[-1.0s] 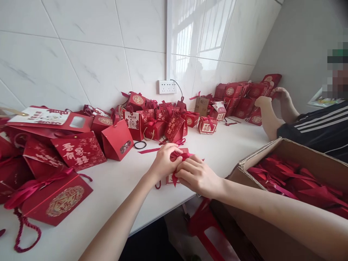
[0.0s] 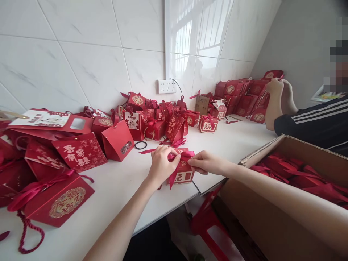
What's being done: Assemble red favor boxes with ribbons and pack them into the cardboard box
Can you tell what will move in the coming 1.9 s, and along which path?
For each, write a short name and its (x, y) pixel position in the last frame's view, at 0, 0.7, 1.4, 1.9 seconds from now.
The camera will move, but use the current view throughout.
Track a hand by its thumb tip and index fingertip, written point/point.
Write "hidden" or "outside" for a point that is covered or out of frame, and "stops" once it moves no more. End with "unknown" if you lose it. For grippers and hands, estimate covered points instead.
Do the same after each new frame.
left hand: (178, 155)/(177, 158) (174, 153)/(174, 152) (165, 158)/(165, 156) unknown
right hand: (187, 162)/(198, 171) (184, 149)/(196, 157) (190, 156)/(199, 159) (186, 156)/(196, 161)

